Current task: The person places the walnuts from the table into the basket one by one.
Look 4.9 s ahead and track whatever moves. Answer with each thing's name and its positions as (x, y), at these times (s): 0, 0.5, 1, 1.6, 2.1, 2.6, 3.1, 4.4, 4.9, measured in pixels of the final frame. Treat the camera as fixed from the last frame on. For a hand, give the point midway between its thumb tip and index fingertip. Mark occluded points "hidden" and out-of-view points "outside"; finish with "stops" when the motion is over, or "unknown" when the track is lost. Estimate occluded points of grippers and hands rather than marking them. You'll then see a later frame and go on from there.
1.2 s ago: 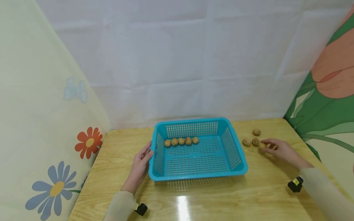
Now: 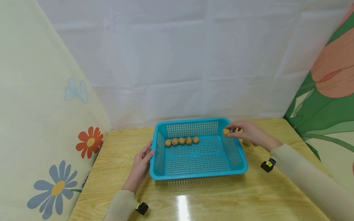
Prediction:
brown walnut: (226, 132) (202, 134) (186, 140) (174, 150) stops
right hand: (220, 133) (195, 136) (178, 141) (167, 150) (165, 152) (173, 145) (193, 135) (247, 138) (249, 142)

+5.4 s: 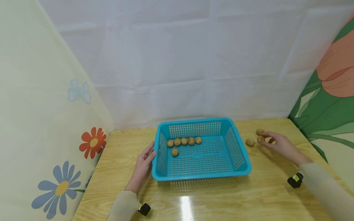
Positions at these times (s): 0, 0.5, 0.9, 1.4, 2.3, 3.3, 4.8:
brown walnut: (261, 140) (251, 132) (233, 131) (207, 131) (185, 148) (183, 151) (183, 151)
right hand: (254, 138) (245, 133) (226, 131) (201, 132) (178, 148) (180, 146) (240, 138)

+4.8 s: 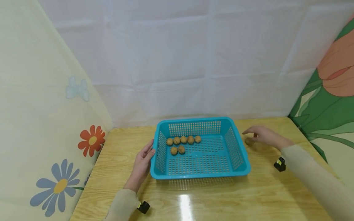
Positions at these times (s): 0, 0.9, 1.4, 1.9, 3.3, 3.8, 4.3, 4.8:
brown walnut: (249, 141) (251, 141) (252, 136) (240, 129) (192, 145) (188, 148) stops
right hand: (239, 137) (244, 142) (244, 137) (232, 130) (184, 145) (180, 148) (188, 139) (215, 126)

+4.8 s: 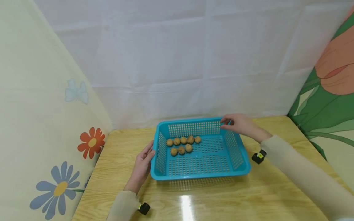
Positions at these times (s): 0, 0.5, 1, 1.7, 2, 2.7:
brown walnut: (259, 130) (259, 130) (259, 131) (258, 131) (255, 130) (235, 124)
right hand: (214, 126) (243, 122) (254, 128) (252, 128) (249, 128) (229, 124)

